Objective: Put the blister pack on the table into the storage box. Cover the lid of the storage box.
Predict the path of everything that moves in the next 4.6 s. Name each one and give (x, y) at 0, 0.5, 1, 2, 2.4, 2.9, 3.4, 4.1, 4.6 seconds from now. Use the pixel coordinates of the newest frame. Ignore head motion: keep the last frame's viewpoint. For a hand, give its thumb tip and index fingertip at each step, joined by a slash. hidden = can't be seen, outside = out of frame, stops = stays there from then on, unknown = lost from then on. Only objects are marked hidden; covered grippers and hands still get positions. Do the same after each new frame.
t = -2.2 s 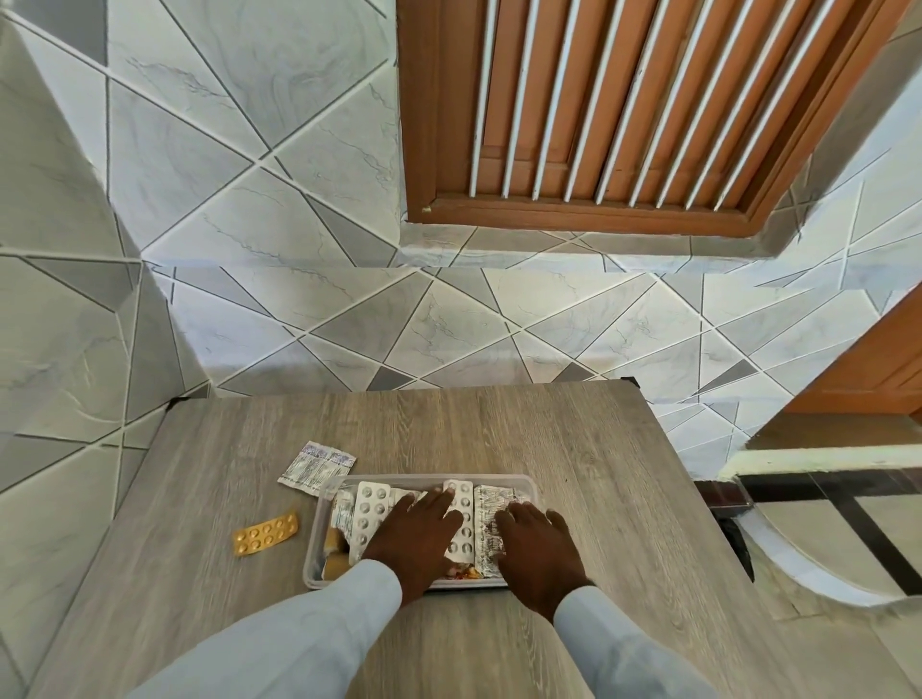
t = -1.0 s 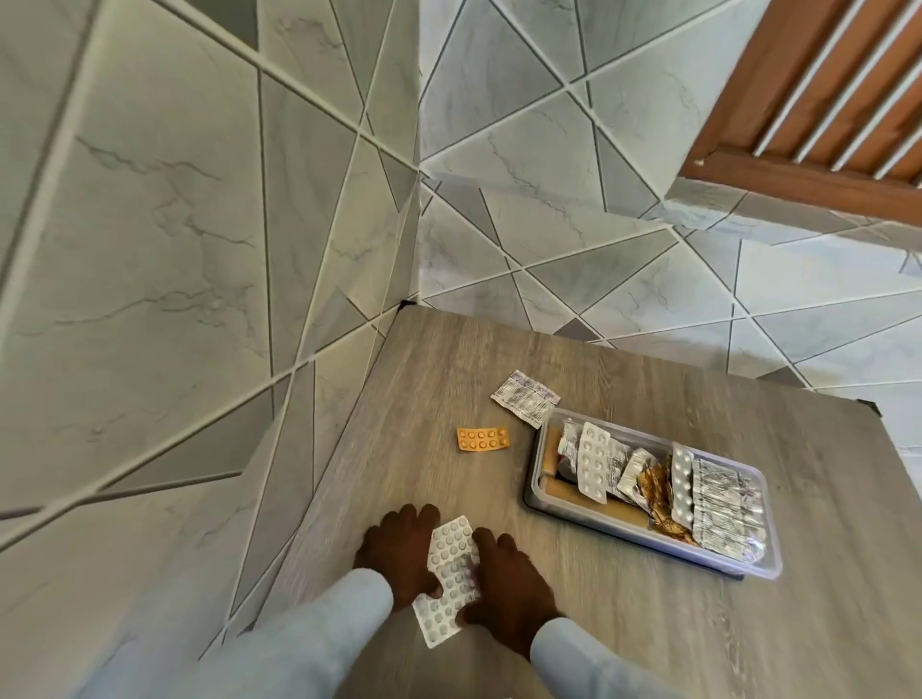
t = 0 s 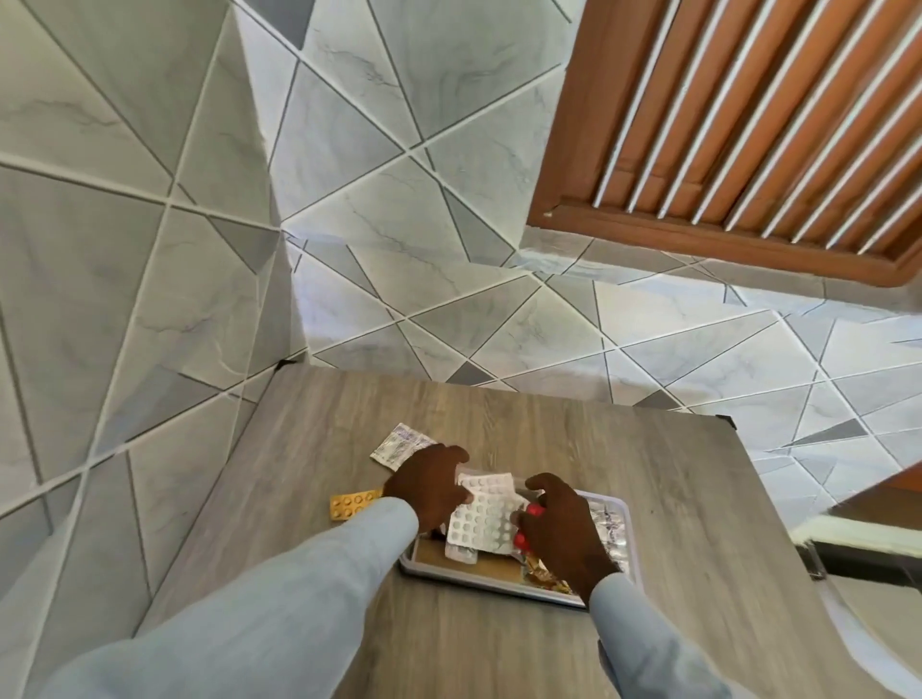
bunch of white and red blister packs: (490, 515) (505, 533) stops
orange blister pack: (354, 504) (354, 504) (371, 497) (415, 468) (487, 511) (505, 524) (510, 537) stops
silver foil pill strip: (405, 448) (405, 448) (405, 448) (528, 422) (600, 525) (556, 537) (559, 523) (693, 540) (693, 540)
clear plastic storage box: (519, 538) (519, 538) (519, 538) (519, 538) (519, 538) (519, 538) (519, 538) (517, 538) (596, 533)
dark gray box lid: hidden hidden hidden hidden hidden hidden hidden (506, 594) (524, 566)
left hand: (472, 492)/(470, 457) (456, 480)/(461, 465) (371, 511)/(373, 471) (419, 467)/(418, 438) (481, 490)/(484, 480) (506, 498)/(505, 478) (505, 544)/(503, 521) (397, 524)/(408, 538) (445, 527)/(459, 516)
right hand: (522, 521)/(521, 496) (523, 488)/(518, 467) (449, 443)/(458, 421) (540, 417)/(544, 402) (616, 525)/(625, 501) (576, 528)/(583, 498) (548, 546)/(560, 503) (632, 608)/(625, 617) (700, 593)/(705, 584)

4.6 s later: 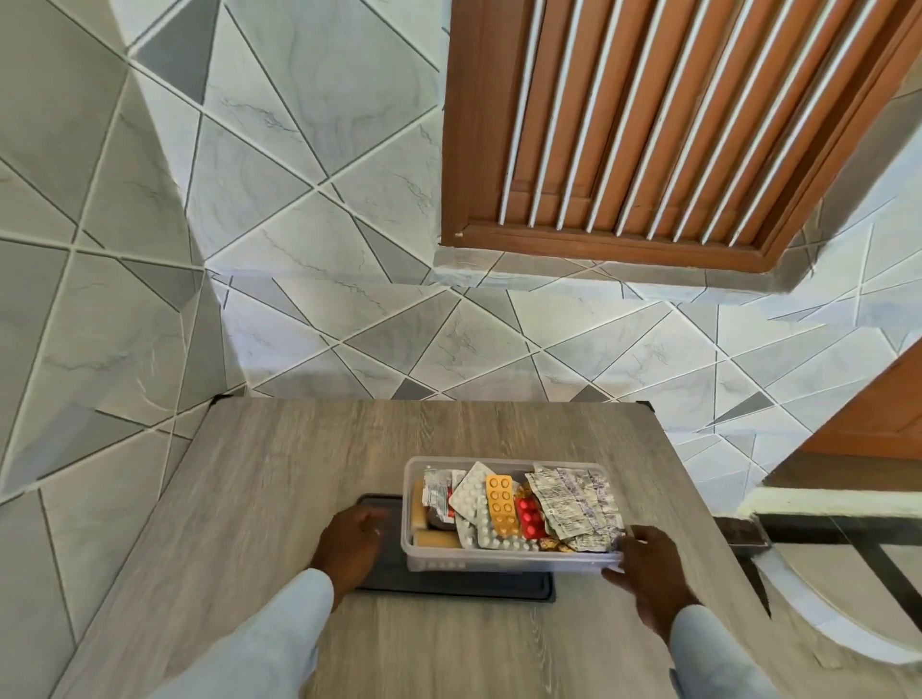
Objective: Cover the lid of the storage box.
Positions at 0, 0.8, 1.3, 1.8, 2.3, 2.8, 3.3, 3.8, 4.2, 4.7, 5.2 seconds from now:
clear plastic storage box: (513, 513) (555, 524) (427, 535) (387, 582) (387, 582) hidden hidden hidden hidden hidden hidden
dark gray box lid: (451, 555) (393, 548) (254, 465) (345, 506) (396, 532) (418, 531) stops
left hand: (373, 528)/(388, 516) (287, 556)/(277, 561) (218, 386)/(228, 371) (450, 492)/(457, 467) (280, 520)/(271, 529) (303, 536)/(317, 526) (371, 525)/(359, 491) (428, 521)/(413, 478) (442, 507)/(427, 466) (445, 496)/(443, 462) (387, 493)/(363, 453)
right hand: (610, 555)/(611, 545) (661, 531)/(651, 523) (531, 549)/(524, 541) (451, 450)/(425, 477) (495, 495)/(473, 490) (521, 504)/(517, 499) (474, 504)/(489, 476) (448, 513)/(460, 474) (452, 511)/(463, 472) (455, 505)/(484, 466) (454, 511)/(485, 474)

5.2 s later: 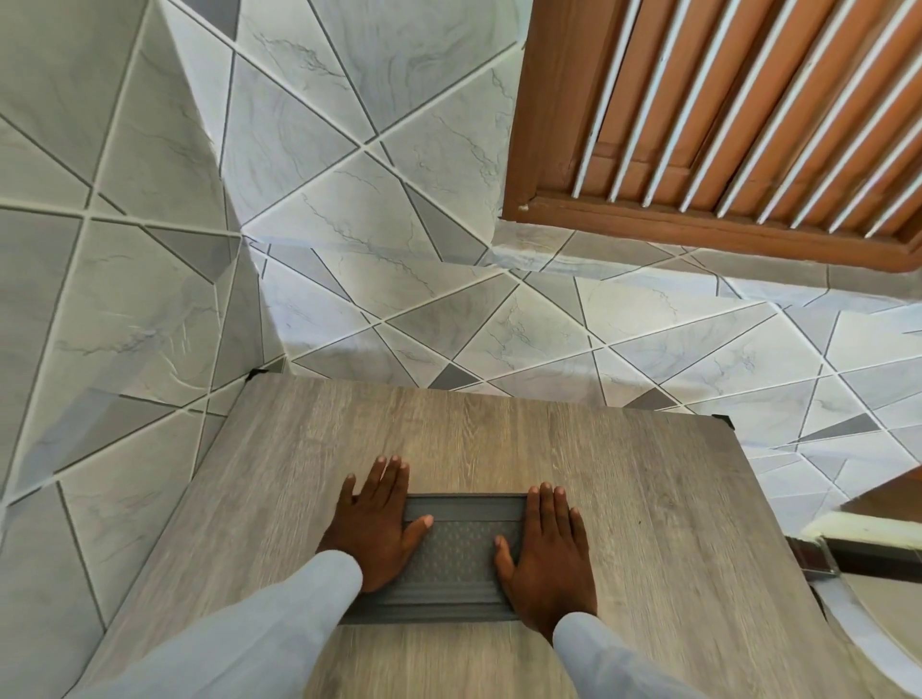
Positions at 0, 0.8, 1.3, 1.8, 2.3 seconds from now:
left hand: (425, 516)/(401, 459) (467, 552)/(442, 491) (396, 552)/(366, 495) (379, 579)/(350, 514) (353, 626)/(346, 581)
right hand: (499, 538)/(536, 496) (490, 542)/(517, 490) (518, 542)/(559, 504) (531, 575)/(572, 529) (529, 640)/(555, 584)

